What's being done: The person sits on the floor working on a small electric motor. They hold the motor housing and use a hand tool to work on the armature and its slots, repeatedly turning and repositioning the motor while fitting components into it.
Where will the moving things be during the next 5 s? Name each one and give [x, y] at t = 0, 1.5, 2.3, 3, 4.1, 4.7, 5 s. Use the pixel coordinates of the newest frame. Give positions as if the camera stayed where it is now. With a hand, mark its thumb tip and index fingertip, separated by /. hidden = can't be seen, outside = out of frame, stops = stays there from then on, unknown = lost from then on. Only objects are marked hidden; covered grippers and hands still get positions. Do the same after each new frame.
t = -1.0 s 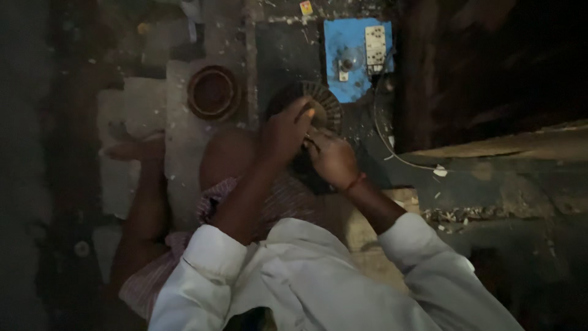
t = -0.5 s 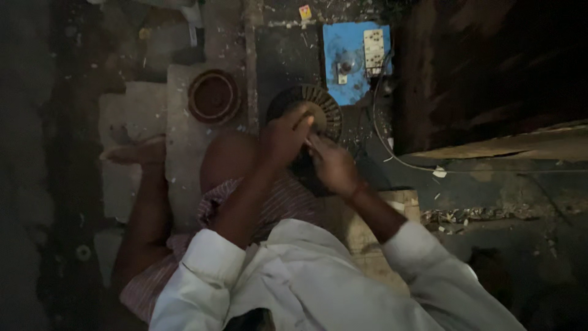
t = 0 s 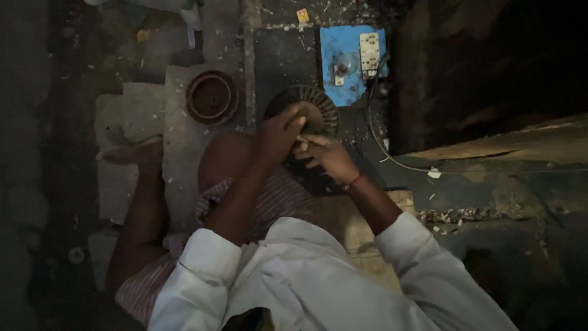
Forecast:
left hand: [303, 120]/[302, 105] [273, 112]/[278, 115] [270, 116]/[275, 118] [272, 117]/[276, 123] [267, 121]/[270, 126] [266, 119]/[269, 120] [265, 120]/[267, 122]
right hand: [306, 143]/[299, 138] [302, 142]/[302, 138] [303, 153]/[302, 151] [305, 134]/[306, 129] [292, 162]/[290, 142] [294, 167]/[289, 148] [293, 167]/[289, 148]

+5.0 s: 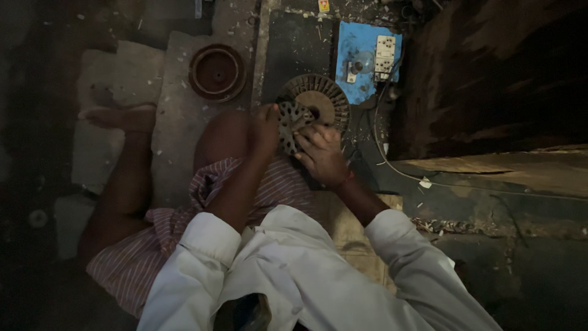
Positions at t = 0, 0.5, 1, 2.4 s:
right hand: [298, 156]/[297, 136] [303, 137]/[302, 134] [299, 137]/[302, 134] [307, 148]/[298, 136]

